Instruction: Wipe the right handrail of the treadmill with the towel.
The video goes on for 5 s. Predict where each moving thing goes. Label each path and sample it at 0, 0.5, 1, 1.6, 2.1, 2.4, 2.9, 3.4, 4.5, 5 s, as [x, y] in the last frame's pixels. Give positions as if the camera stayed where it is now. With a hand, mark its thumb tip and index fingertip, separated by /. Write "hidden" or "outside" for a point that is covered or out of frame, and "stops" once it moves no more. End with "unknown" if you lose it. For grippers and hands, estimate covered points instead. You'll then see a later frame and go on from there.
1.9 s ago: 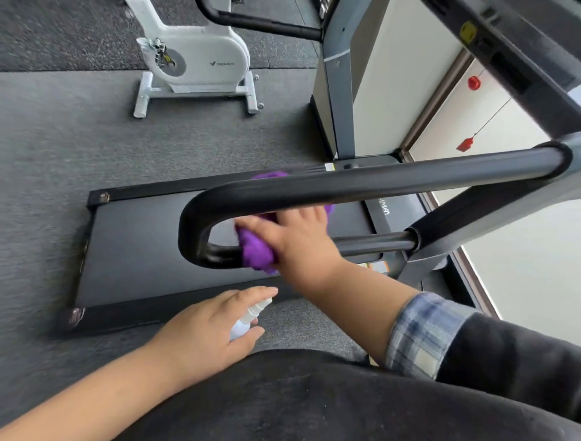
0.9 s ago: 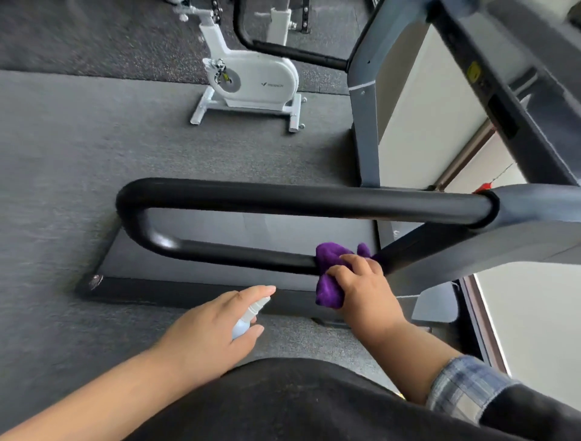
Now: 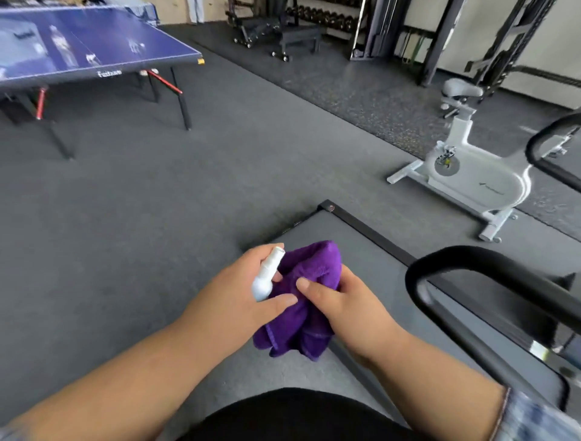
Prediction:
purple towel: [302, 300] [218, 223] [235, 132] [247, 82] [290, 84] [329, 75] [373, 80] [419, 92] [546, 147] [547, 165]
small white spray bottle: [266, 275] [174, 191] [210, 110] [224, 70] [273, 69] [315, 64] hidden hidden hidden [580, 175]
left hand: [295, 298]/[284, 245] [189, 205]/[191, 177] [218, 118]/[219, 96] [228, 77]/[233, 62] [274, 74]/[283, 65] [315, 67]/[325, 61] [362, 76]/[372, 70] [424, 92]/[435, 90] [564, 155]/[568, 156] [577, 175]/[580, 179]
right hand: [298, 283]/[300, 275] [228, 188]/[221, 208] [240, 128]/[234, 130] [254, 71]/[254, 78] [294, 81]/[295, 82] [328, 73]/[332, 76] [369, 81]/[370, 81] [421, 88]/[414, 96] [547, 145]/[548, 150] [549, 163]/[547, 170]

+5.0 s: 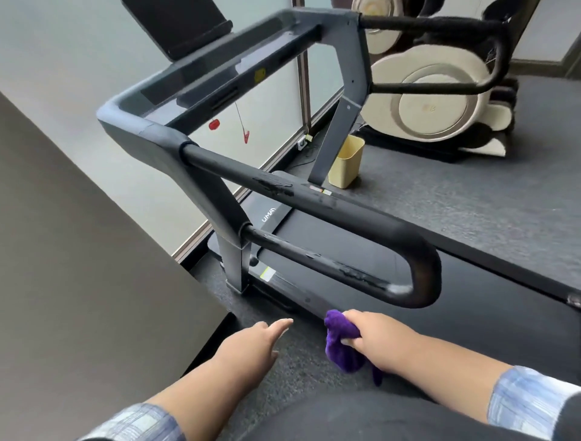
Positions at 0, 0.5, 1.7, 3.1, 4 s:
purple towel: [342, 340] [282, 316] [330, 202] [290, 196] [185, 156]
small white spray bottle: [278, 339] [244, 300] [288, 256] [242, 242] [157, 223]
left hand: [278, 347]/[291, 313] [248, 309]/[266, 282] [300, 273]/[312, 227] [256, 254]/[263, 213] [179, 233]/[162, 194]
right hand: [343, 340]/[342, 328] [285, 313]/[285, 306] [341, 228]/[326, 180] [272, 215]/[293, 166] [177, 164]/[190, 133]

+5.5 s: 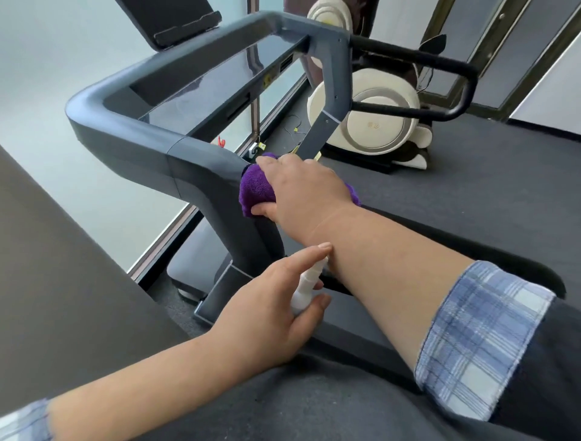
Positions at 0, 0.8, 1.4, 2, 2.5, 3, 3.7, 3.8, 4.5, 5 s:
purple towel: [260, 186] [466, 254] [555, 293] [579, 277] [553, 289] [550, 292] [436, 236] [415, 229] [266, 192] [246, 182]
small white spray bottle: [306, 288] outside outside outside outside [575, 395] [411, 290] [384, 282] [271, 263] [238, 263]
left hand: [329, 304]/[336, 245] outside outside outside outside [567, 395]/outside [421, 300]/[441, 254] [399, 292]/[408, 244] [293, 269]/[287, 220] [264, 271]/[254, 221]
right hand: [253, 205]/[264, 158] [462, 271]/[462, 217] [539, 315]/[561, 267] [573, 296]/outside [544, 316]/[559, 261] [539, 311]/[562, 253] [405, 255]/[406, 202] [381, 248]/[385, 200] [258, 213]/[271, 155] [230, 200]/[254, 163]

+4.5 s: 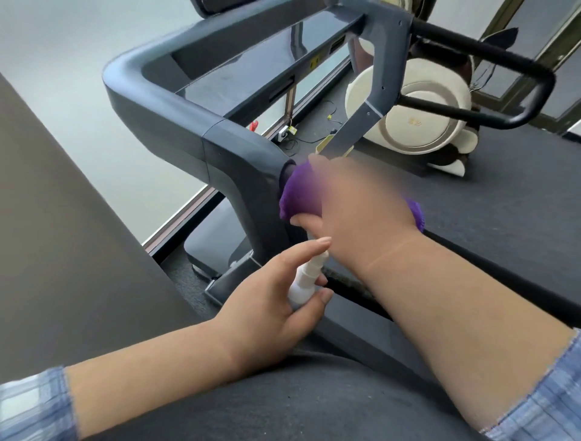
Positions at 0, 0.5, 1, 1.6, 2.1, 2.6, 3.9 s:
purple towel: [304, 194] [284, 179] [309, 189] [306, 192] [418, 249] [580, 324] outside
small white spray bottle: [305, 282] [268, 276] [276, 285] [364, 319] [512, 401] outside outside
left hand: [328, 291]/[332, 237] [294, 288]/[293, 233] [299, 292]/[298, 239] [384, 333]/[399, 278] [522, 408]/[566, 353] outside outside
right hand: [292, 216]/[316, 153] [264, 198]/[295, 158] [283, 207]/[316, 178] [297, 221]/[325, 173] [410, 276]/[426, 227] [570, 358]/[572, 287] [561, 388]/outside

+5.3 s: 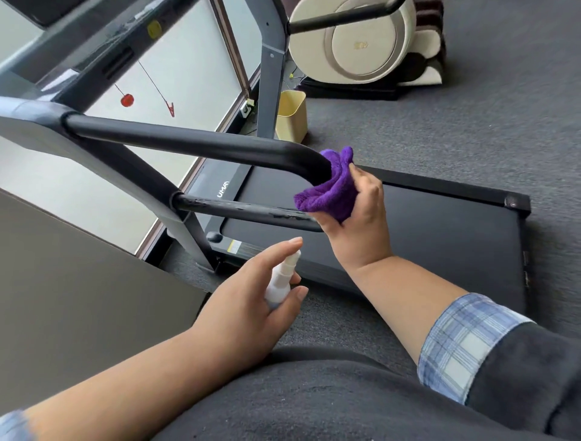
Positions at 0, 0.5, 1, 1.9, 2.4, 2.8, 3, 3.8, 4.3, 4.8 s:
purple towel: [331, 189] [348, 217] [272, 142] [134, 130] [100, 125] [109, 132] [85, 211] [102, 236] [176, 246] [235, 268]
small white spray bottle: [281, 281] [273, 275] [225, 266] [89, 203] [40, 202] outside [3, 136] [72, 115] [164, 125] [242, 134]
left hand: [302, 293]/[303, 240] [297, 289]/[297, 235] [252, 277]/[241, 224] [110, 209]/[93, 170] [69, 211]/[40, 166] [23, 164]/outside [31, 140]/outside [86, 127]/[75, 91] [174, 133]/[171, 105] [246, 148]/[247, 109]
right hand: [310, 210]/[351, 169] [328, 232]/[356, 196] [250, 160]/[280, 106] [96, 152]/[116, 108] [63, 146]/[74, 106] [106, 168]/[75, 136] [95, 229]/[70, 187] [106, 251]/[92, 215] [184, 263]/[159, 219] [237, 289]/[211, 236]

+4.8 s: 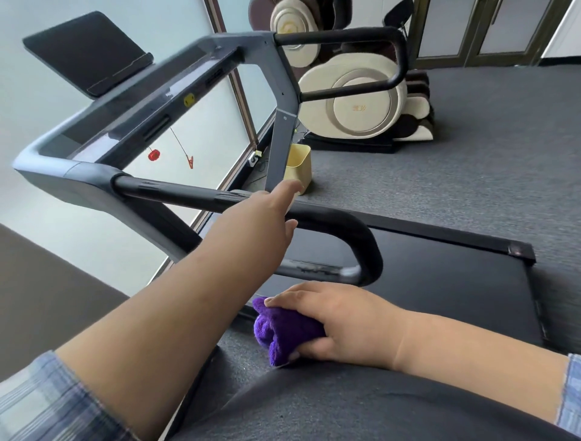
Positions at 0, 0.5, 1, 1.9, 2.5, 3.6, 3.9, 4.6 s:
purple towel: [284, 331] [312, 288] [277, 205] [315, 216] [308, 212] [353, 233] [379, 261] [291, 215]
small white spray bottle: [290, 203] [260, 224] [246, 267] [261, 270] [253, 285] [329, 299] [348, 293] [295, 264]
left hand: [294, 214]/[296, 182] [279, 233]/[268, 186] [270, 267]/[254, 228] [285, 279]/[282, 238] [280, 297]/[277, 253] [347, 313]/[362, 269] [368, 310]/[377, 260] [317, 275]/[317, 223]
right hand: [287, 353]/[260, 298] [313, 311]/[308, 249] [262, 217]/[277, 182] [274, 242]/[280, 192] [263, 222]/[275, 187] [341, 246]/[367, 205] [364, 275]/[390, 234] [281, 221]/[277, 187]

